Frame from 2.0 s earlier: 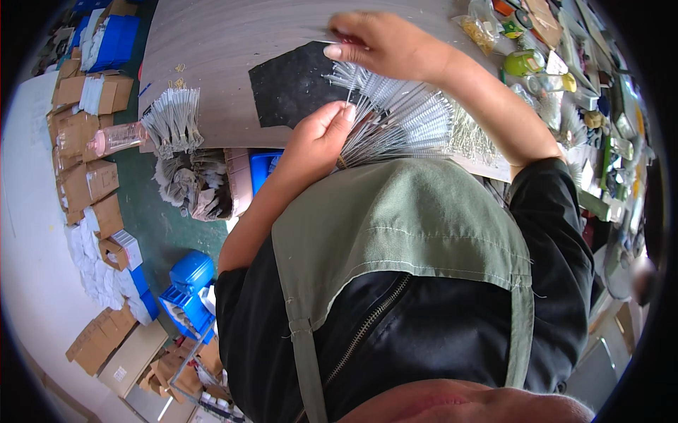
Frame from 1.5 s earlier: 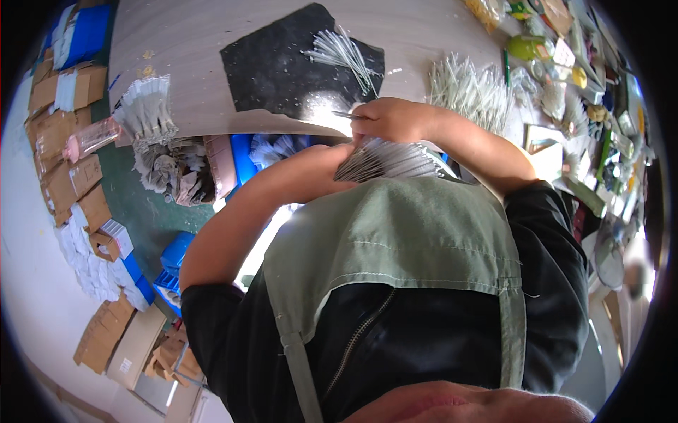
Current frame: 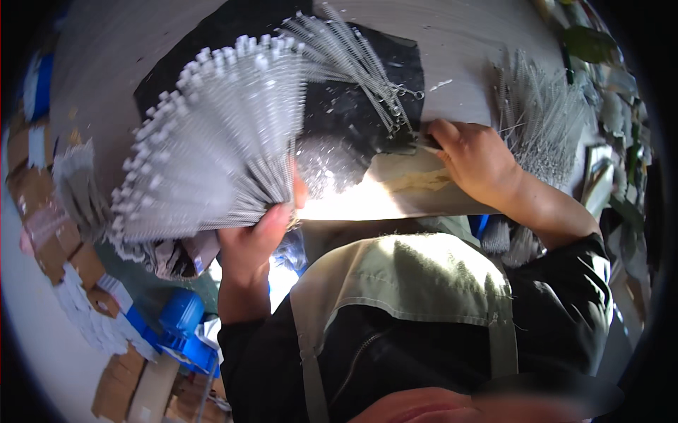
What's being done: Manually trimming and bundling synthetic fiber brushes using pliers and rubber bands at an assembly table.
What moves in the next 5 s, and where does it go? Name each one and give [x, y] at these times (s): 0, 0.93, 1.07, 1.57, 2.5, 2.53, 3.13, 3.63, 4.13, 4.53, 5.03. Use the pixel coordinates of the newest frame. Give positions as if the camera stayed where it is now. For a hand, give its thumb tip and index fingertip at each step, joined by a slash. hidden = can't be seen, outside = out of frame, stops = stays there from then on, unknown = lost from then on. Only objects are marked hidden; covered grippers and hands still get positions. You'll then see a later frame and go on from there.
rubber-banded bundle of white wire brushes: [228, 143] [375, 294] [391, 305] [390, 296] [338, 291] [334, 294] [331, 311] [339, 312] [349, 280] [348, 256] [346, 251]
small metal thread snips: [426, 145] [305, 280] [316, 288] [338, 264] [371, 276] [370, 266] [351, 288] [362, 300] [364, 265] [349, 260] [328, 255]
left hand: [286, 213]/[278, 162] [328, 270]/[354, 300] [336, 275]/[387, 315] [359, 273]/[380, 276] [357, 288]/[348, 244] [355, 297]/[350, 256] [343, 327]/[346, 302] [353, 329]/[358, 301] [366, 281]/[355, 254] [369, 270]/[349, 239] [353, 259]/[348, 238]
right hand: [442, 150]/[438, 134] [325, 264]/[318, 284] [342, 269]/[334, 290] [360, 270]/[343, 274] [342, 299]/[326, 274] [340, 286]/[329, 268] [324, 292]/[324, 291] [349, 292]/[352, 293] [345, 267]/[343, 268] [342, 247]/[335, 244] [342, 263]/[341, 257]

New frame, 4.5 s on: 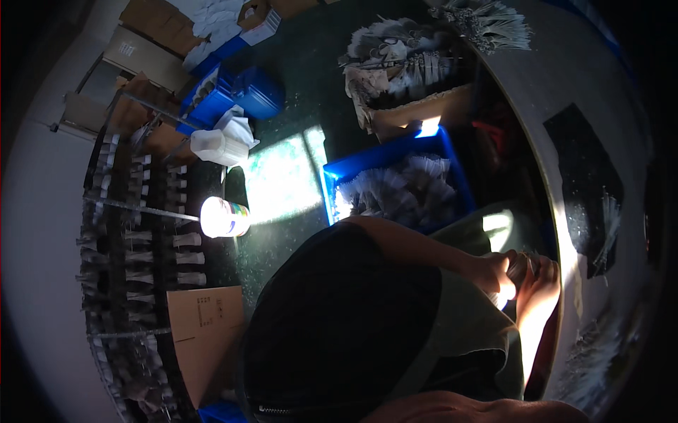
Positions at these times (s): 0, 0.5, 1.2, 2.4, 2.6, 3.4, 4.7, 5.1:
rubber-banded bundle of white wire brushes: [516, 273] [512, 271] [371, 205] hidden hidden hidden hidden hidden
small metal thread snips: [529, 272] [530, 255] [542, 264] [562, 304] [561, 304] [558, 303] [558, 307] [558, 310]
left hand: [509, 294]/[515, 271] [514, 278]/[520, 269] [374, 190]/[363, 196] [544, 312]/[551, 301] [541, 314]/[547, 302] [540, 312]/[547, 301] [542, 306]/[547, 307] [541, 305]/[546, 309]
right hand: [535, 263]/[540, 257] [522, 268]/[526, 266] [541, 266]/[525, 283] [564, 306]/[538, 326] [562, 308]/[536, 326] [558, 304]/[534, 324] stops

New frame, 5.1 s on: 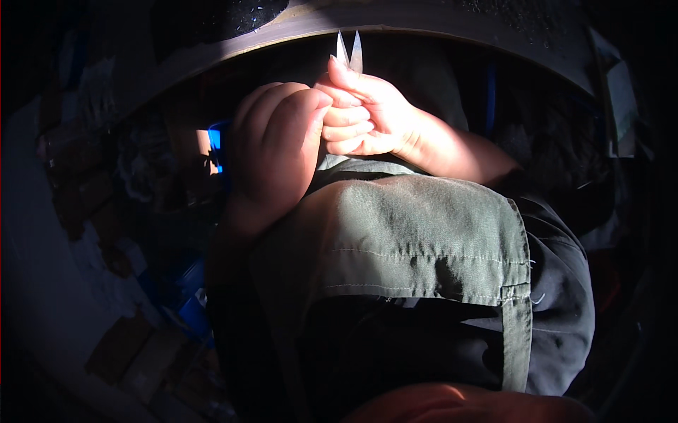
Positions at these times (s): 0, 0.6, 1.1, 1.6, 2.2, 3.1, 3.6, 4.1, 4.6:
small metal thread snips: [350, 54] [349, 52] [348, 54] [347, 54] [340, 67] [334, 68] [337, 67] [344, 64] [343, 64]
left hand: [318, 107]/[320, 102] [318, 105]/[318, 98] [319, 105]/[318, 98] [318, 105]/[314, 96] [340, 116]/[339, 95] [340, 115]/[336, 100] [353, 125]/[341, 96] [355, 119]/[340, 91] [351, 114]/[339, 89]
right hand: [328, 57]/[361, 101] [331, 54]/[363, 101] [328, 57]/[358, 99] [337, 55]/[372, 105] [341, 58]/[368, 111] [334, 67]/[365, 113] [339, 68]/[366, 116] [346, 63]/[371, 118] [347, 61]/[367, 115]

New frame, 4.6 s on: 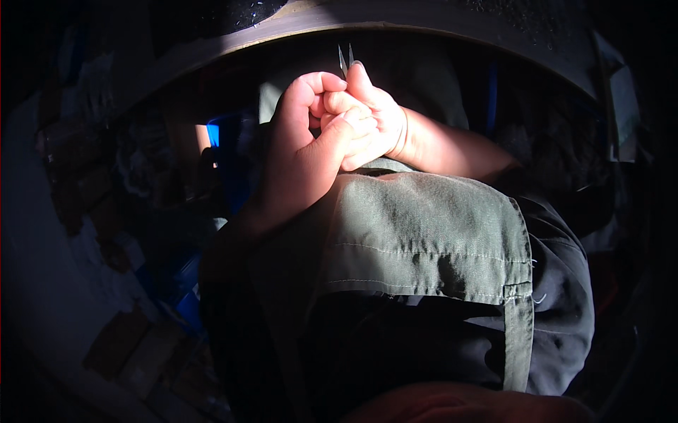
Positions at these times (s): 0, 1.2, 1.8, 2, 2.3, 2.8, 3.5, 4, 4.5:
small metal thread snips: [346, 61] [344, 62] [344, 62] [344, 62] [344, 61] [344, 61] [343, 59] [342, 46] [339, 44]
right hand: [351, 58]/[370, 113] [350, 59]/[367, 112] [352, 59]/[364, 114] [349, 59]/[363, 112] [350, 59]/[363, 112] [351, 59]/[365, 113] [343, 59]/[363, 111] [337, 44]/[361, 99] [333, 39]/[360, 86]

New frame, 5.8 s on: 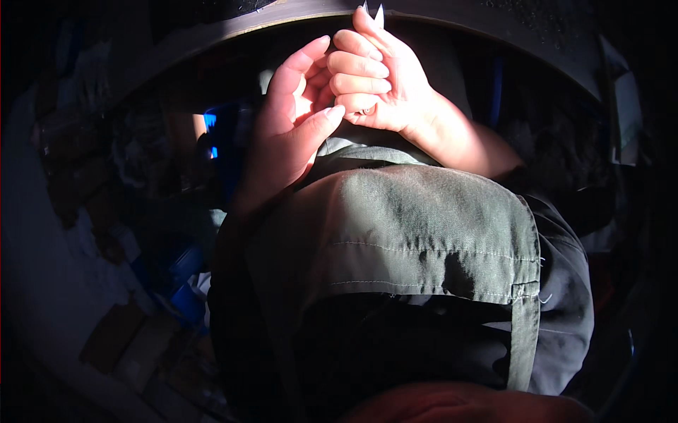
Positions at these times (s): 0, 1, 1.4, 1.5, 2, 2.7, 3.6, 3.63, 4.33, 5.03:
small metal thread snips: [374, 18] outside hidden hidden hidden [595, 50] stops
left hand: [338, 109]/[323, 42] [341, 70]/[334, 33] [365, 3]/outside outside outside outside unknown
right hand: [359, 12]/[379, 58] outside/[407, 4] [579, 37]/[580, 39] [578, 45]/[579, 46] outside/[558, 13] outside unknown

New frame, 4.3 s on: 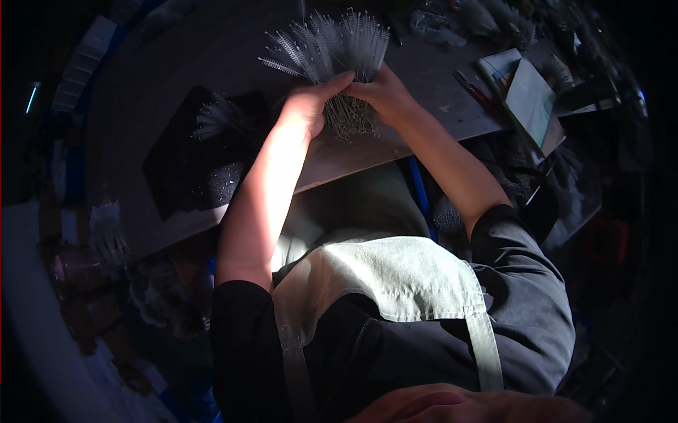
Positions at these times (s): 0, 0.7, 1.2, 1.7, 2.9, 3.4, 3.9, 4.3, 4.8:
loose bunch of white wire brushes: [331, 72] [339, 72] [298, 73] [288, 88] [331, 197] [314, 211] [276, 234] [282, 230] [298, 194]
loose bunch of white wire brushes: hidden hidden [401, 63] [380, 48] [379, 61] stops
small bunch of white wire brushes: [221, 117] [221, 117] [221, 117] [221, 117] [221, 117] [221, 117] [206, 123] [190, 146] [190, 146]
left hand: [347, 77]/[341, 69] [348, 69]/[345, 66] [312, 66]/[309, 67] [311, 86]/[310, 86] [359, 207]/[363, 202] [345, 234]/[351, 201] [322, 256]/[322, 242] [318, 245]/[323, 238] [339, 226]/[340, 225]
right hand: [343, 84]/[341, 57] [346, 85]/[346, 63] [382, 62]/[382, 58] [377, 61]/[395, 36] [286, 166]/[269, 164] [248, 124]/[251, 115] [221, 135]/[231, 125] [216, 145]/[204, 118] [310, 233]/[277, 244]

